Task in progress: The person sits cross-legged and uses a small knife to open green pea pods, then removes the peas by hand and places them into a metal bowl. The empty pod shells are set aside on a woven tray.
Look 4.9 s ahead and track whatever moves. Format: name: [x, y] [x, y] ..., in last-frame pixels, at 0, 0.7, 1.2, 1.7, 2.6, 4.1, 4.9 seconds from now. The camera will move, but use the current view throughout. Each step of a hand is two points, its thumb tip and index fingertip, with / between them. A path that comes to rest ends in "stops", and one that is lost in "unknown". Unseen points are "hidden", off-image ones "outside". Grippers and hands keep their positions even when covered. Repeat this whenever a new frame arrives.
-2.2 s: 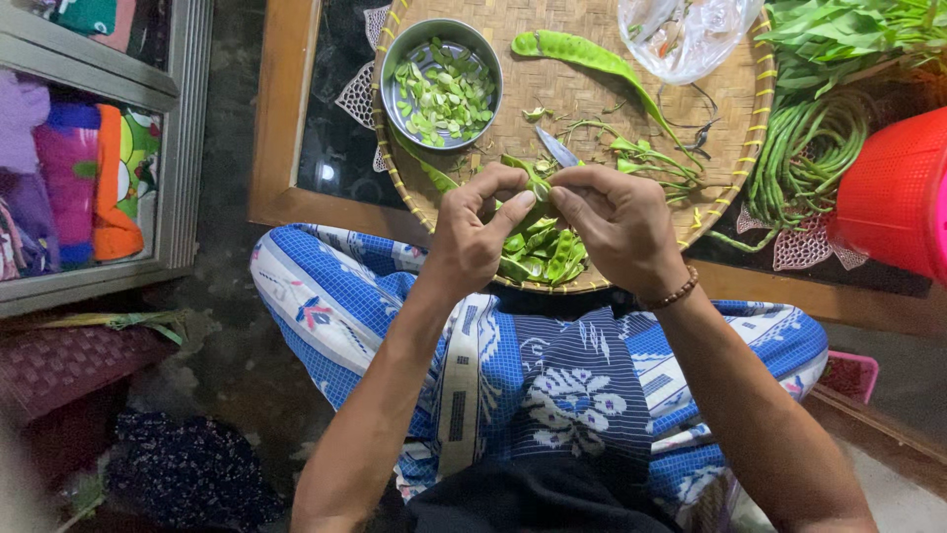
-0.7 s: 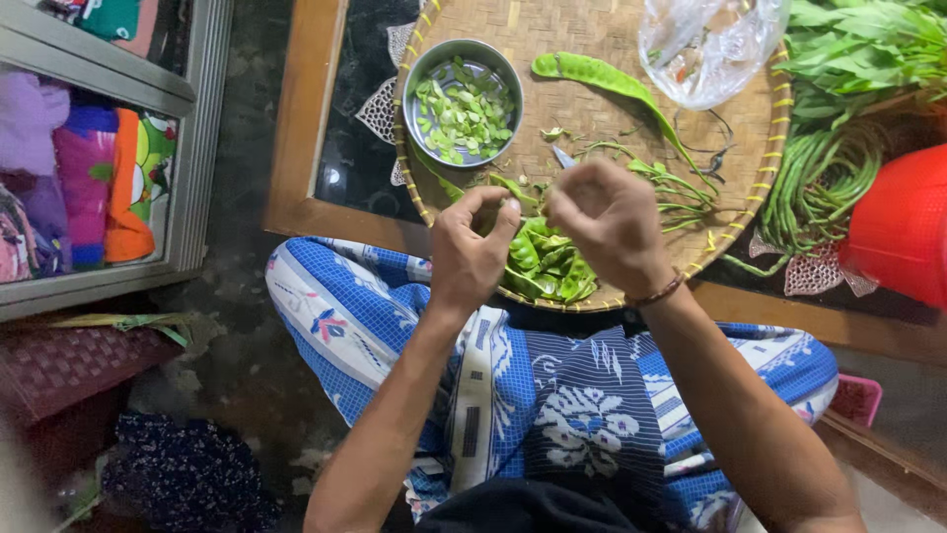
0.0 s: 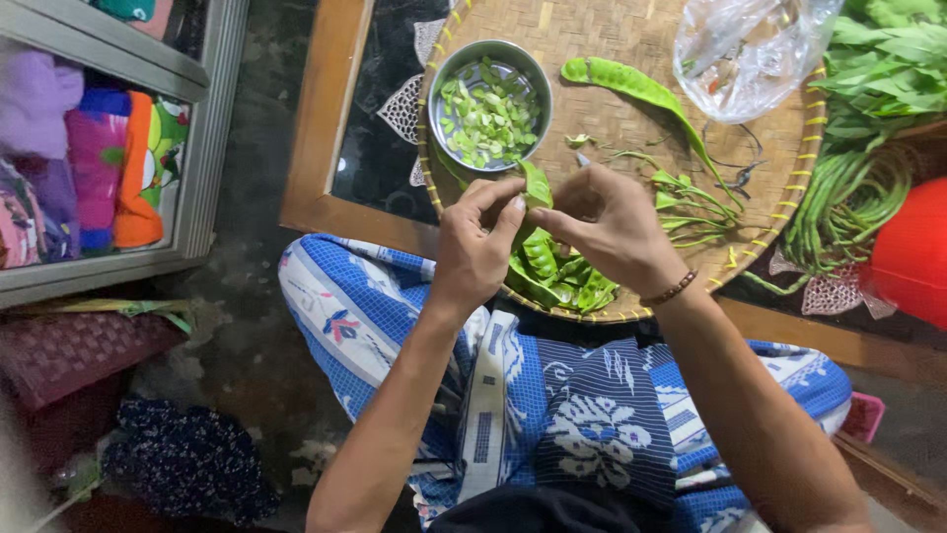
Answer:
green bean pod, partly split: [533, 190] [576, 207] [572, 222] [576, 221] [561, 236] [579, 210] [585, 218]
left hand: [520, 201]/[524, 182] [563, 221]/[561, 231] [574, 237]/[580, 238] [585, 239]/[574, 239] [570, 241]/[564, 242] [574, 228]/[571, 216] [584, 242]/[595, 230]
right hand: [543, 217]/[558, 211] [594, 230]/[584, 212] [602, 236]/[588, 227] [611, 229]/[592, 225] [594, 250]/[584, 236] [606, 204]/[622, 183] [617, 222]/[598, 222]

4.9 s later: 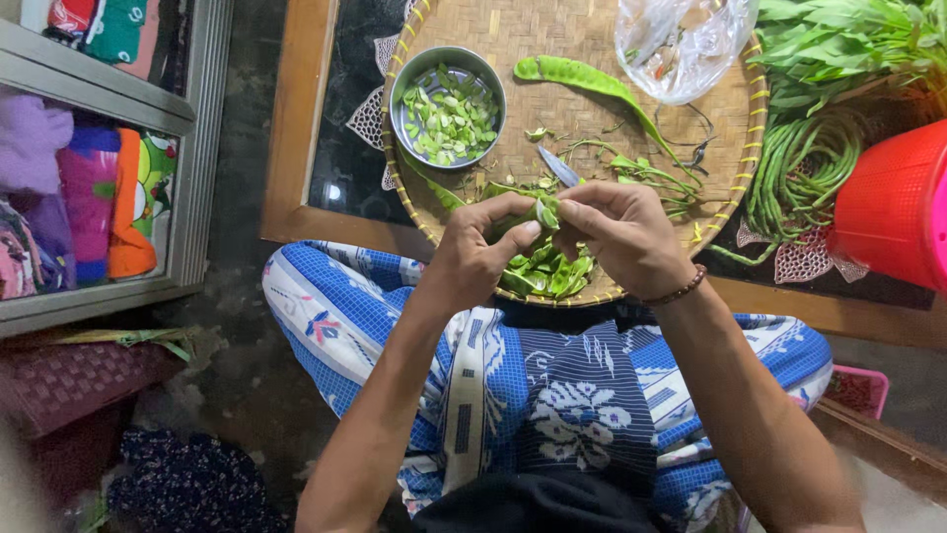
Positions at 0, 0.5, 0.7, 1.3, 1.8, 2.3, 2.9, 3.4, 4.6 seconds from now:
green bean pod, partly split: [536, 206] [530, 214] [518, 205] [470, 203] [509, 206] [539, 212] [516, 212] [475, 214] [499, 187]
left hand: [536, 228]/[547, 216] [532, 231]/[541, 222] [521, 219]/[528, 215] [477, 218]/[459, 186] [516, 214]/[513, 189] [537, 218]/[538, 202] [515, 205]/[518, 201] [453, 208]/[481, 195] [496, 200]/[494, 166]
right hand: [567, 206]/[550, 209] [554, 226]/[537, 209] [547, 238]/[545, 216] [488, 126]/[488, 109] [532, 214]/[529, 204] [568, 210]/[552, 212] [536, 222]/[524, 208] [502, 128]/[486, 114] [515, 186]/[528, 171]

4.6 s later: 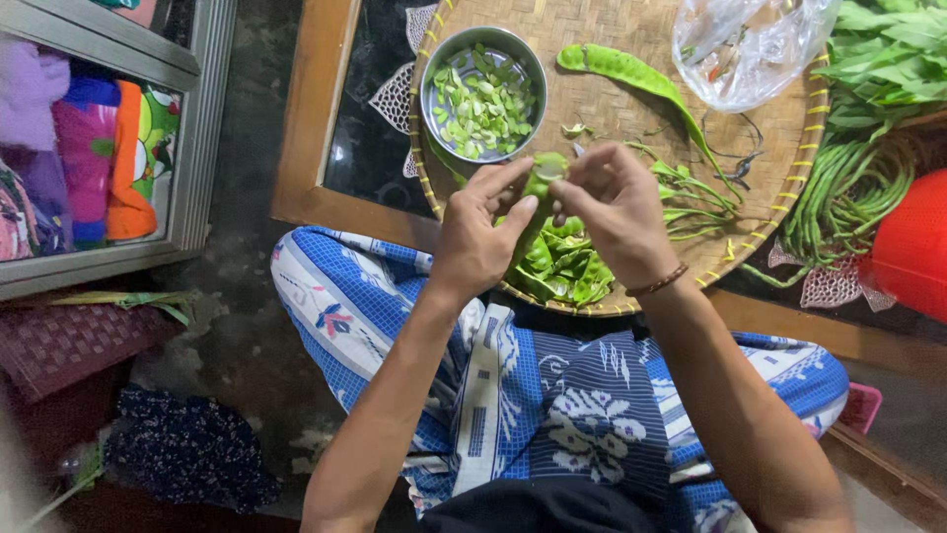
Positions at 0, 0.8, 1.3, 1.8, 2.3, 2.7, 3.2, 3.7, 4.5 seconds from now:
green bean pod, partly split: [539, 184] [550, 198] [556, 215] [543, 222] [500, 225] [514, 201] [553, 221] [548, 229] [493, 209]
left hand: [535, 198]/[535, 160] [551, 217]/[551, 218] [556, 224]/[558, 223] [542, 209]/[543, 211] [502, 215]/[493, 226] [521, 201]/[511, 212] [553, 217]/[552, 204] [556, 206]/[559, 194] [490, 189]/[494, 182]
right hand: [556, 184]/[571, 169] [571, 222]/[567, 203] [583, 204]/[584, 194] [575, 221]/[578, 208] [534, 117]/[534, 106] [535, 219]/[537, 194] [582, 204]/[570, 218] [568, 191]/[567, 187] [555, 122]/[553, 119]

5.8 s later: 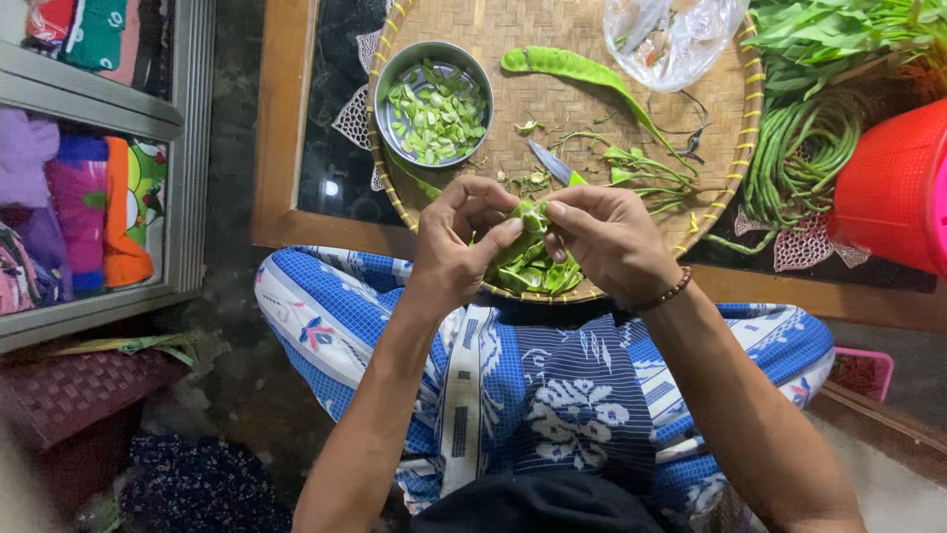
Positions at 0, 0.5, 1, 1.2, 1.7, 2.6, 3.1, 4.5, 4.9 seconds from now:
green bean pod, partly split: [528, 222] [517, 217] [473, 205] [457, 230] [473, 232] [496, 257] [486, 239] [534, 226] [539, 224]
left hand: [518, 225]/[507, 200] [513, 215]/[505, 190] [469, 209]/[471, 179] [458, 214]/[460, 195] [474, 196]/[475, 186] [511, 215]/[519, 222] [485, 224]/[487, 186] [514, 237]/[523, 231] [516, 239]/[527, 221]
right hand: [559, 205]/[539, 207] [540, 231]/[527, 206] [527, 146]/[531, 136] [486, 122]/[485, 116] [487, 205]/[489, 194] [524, 234]/[524, 201] [518, 169]/[517, 167] [553, 237]/[551, 217] [557, 216]/[564, 190]

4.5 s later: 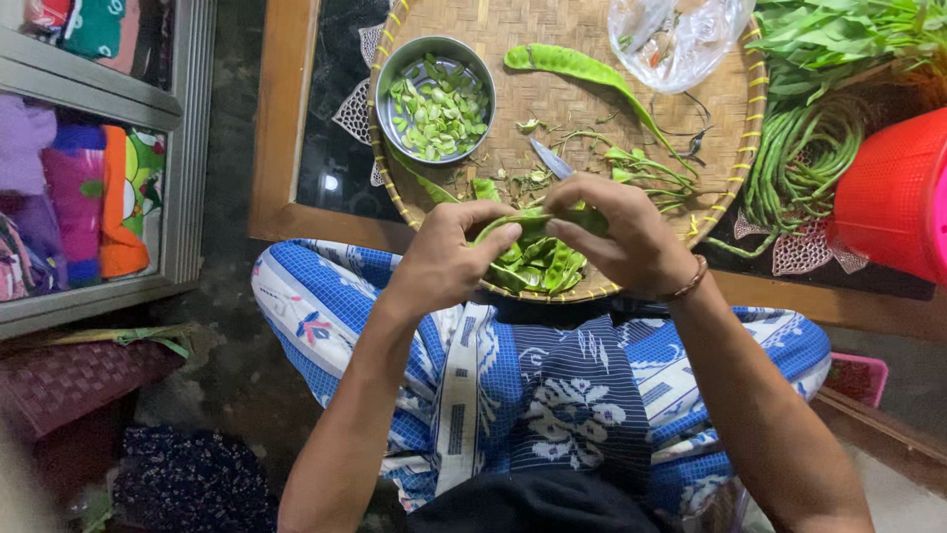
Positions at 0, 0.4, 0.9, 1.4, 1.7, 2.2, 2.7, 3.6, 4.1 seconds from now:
green bean pod, partly split: [533, 221] [538, 218] [520, 217] [516, 218] [505, 215] [462, 204] [461, 195] [477, 196] [454, 194]
left hand: [513, 231]/[522, 226] [514, 233]/[526, 215] [510, 232]/[527, 219] [507, 229]/[520, 213] [499, 220]/[508, 210] [454, 202]/[464, 201] [472, 191]/[467, 188] [492, 195]/[485, 184] [465, 183]/[463, 174]
right hand: [552, 231]/[550, 211] [557, 211]/[564, 184] [539, 221]/[535, 199] [545, 215]/[543, 194] [527, 218]/[519, 202] [509, 162]/[514, 153] [480, 189]/[486, 171] [506, 190]/[497, 181] [492, 156]/[484, 145]

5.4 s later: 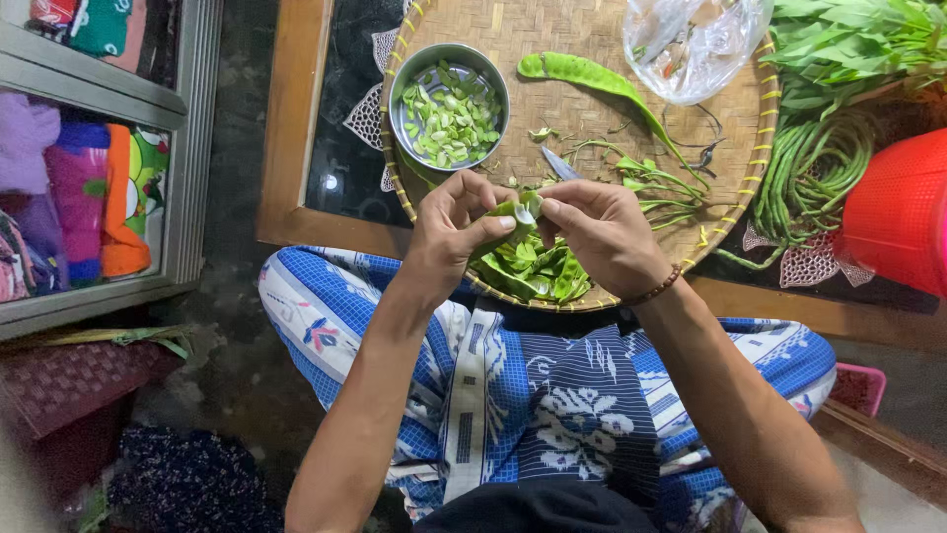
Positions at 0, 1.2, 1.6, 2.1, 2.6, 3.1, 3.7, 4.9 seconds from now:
green bean pod, partly split: [519, 213] [522, 217] [487, 210] [482, 210] [490, 223] [478, 227] [508, 211] [561, 211]
left hand: [507, 223]/[488, 207] [527, 227]/[521, 207] [486, 214]/[481, 202] [482, 203]/[483, 190] [487, 196]/[497, 202] [471, 187]/[477, 179] [474, 178]/[476, 177] [533, 200]/[544, 200]
right hand: [551, 205]/[533, 200] [553, 218]/[552, 201] [516, 115]/[510, 98] [496, 204]/[492, 192] [522, 195]/[511, 180] [510, 182]/[509, 168] [516, 200]/[521, 206] [583, 217]/[569, 207]

